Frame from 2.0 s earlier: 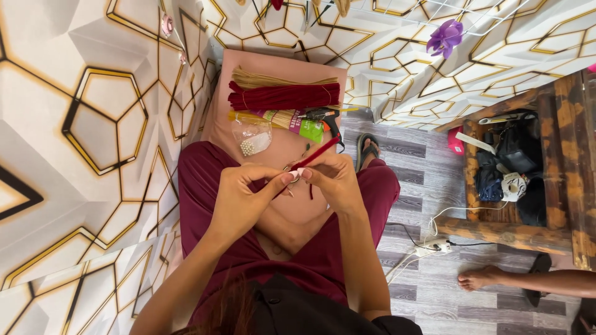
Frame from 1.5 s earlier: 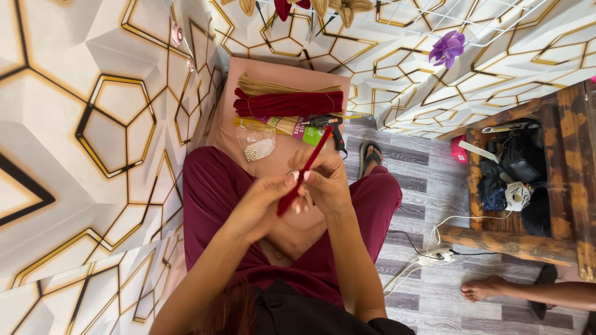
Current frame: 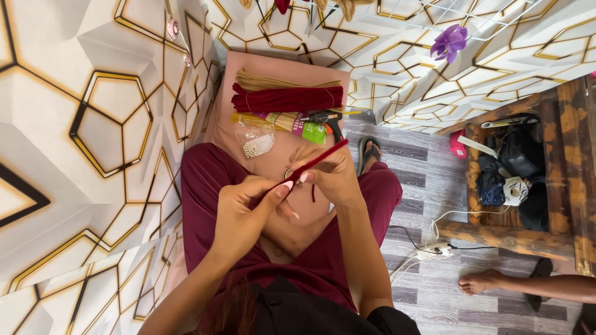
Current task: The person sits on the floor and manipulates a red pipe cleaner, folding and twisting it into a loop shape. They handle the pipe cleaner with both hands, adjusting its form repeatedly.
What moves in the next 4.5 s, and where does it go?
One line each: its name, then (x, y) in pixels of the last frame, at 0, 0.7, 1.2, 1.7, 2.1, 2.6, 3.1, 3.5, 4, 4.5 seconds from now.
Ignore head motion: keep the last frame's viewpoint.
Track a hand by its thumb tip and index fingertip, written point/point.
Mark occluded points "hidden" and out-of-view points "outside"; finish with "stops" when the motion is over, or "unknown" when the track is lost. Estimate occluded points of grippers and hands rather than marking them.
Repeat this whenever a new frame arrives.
red pipe cleaner petal: (296, 175) (285, 183) (280, 194) (279, 186) (276, 179) (267, 186) (269, 176) (271, 178) (273, 178) (266, 183)
left hand: (291, 189)/(295, 197) (271, 185)/(272, 176) (275, 196)/(277, 186) (267, 188)/(272, 181) (269, 181)/(269, 177) (266, 182)/(269, 190) (275, 172)/(272, 158) (262, 150)/(270, 140) (266, 160)/(265, 153) (275, 169)/(277, 156)
right hand: (298, 176)/(294, 170) (287, 191)/(287, 183) (285, 197)/(286, 194) (300, 188)/(291, 180) (281, 184)/(282, 188) (272, 195)/(281, 192) (275, 187)/(276, 187) (278, 188)/(276, 191) (277, 190)/(278, 197) (268, 196)/(271, 200)

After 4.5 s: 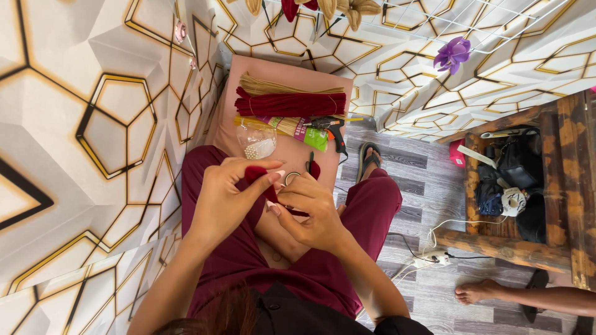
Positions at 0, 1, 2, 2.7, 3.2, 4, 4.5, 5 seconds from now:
red pipe cleaner petal: (269, 190) (273, 186) (274, 187) (277, 183) (274, 186) (280, 186) (279, 182) (291, 170)
left hand: (279, 176)/(281, 163) (268, 175)/(273, 172) (276, 180)/(273, 173) (257, 167)/(251, 143) (266, 171)/(249, 138) (277, 162)/(280, 167) (263, 164)/(242, 141) (232, 133)/(221, 125)
right hand: (271, 203)/(274, 207) (278, 192)/(281, 187) (275, 193)/(280, 190) (278, 191)/(282, 187) (274, 195)/(277, 191) (279, 196)/(282, 193) (282, 193)/(285, 187) (292, 184)/(296, 178)

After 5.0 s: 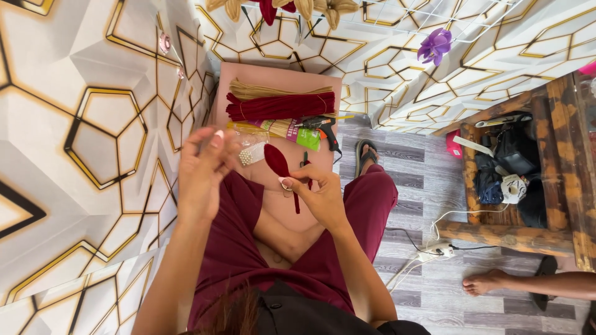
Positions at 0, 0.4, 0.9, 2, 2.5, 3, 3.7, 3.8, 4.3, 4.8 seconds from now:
red pipe cleaner petal: (281, 169) (275, 177) (265, 179) (307, 178) (302, 177) stops
left hand: (219, 137)/(209, 130) (259, 158)/(250, 148) (252, 153)/(235, 143) (219, 179)/(211, 163) (215, 134)/(209, 129) (216, 129)/(205, 121) (223, 130)/(206, 110) (225, 131)/(212, 111) (217, 129)/(207, 112) (217, 131)/(209, 117)
right hand: (282, 183)/(286, 177) (277, 193)/(279, 176) (279, 209)/(275, 200) (308, 203)/(313, 195) (323, 161)/(322, 153) (250, 149)/(246, 136) (326, 103)/(337, 89) (323, 106)/(332, 91) (326, 117)/(332, 101) (326, 118)/(332, 101)

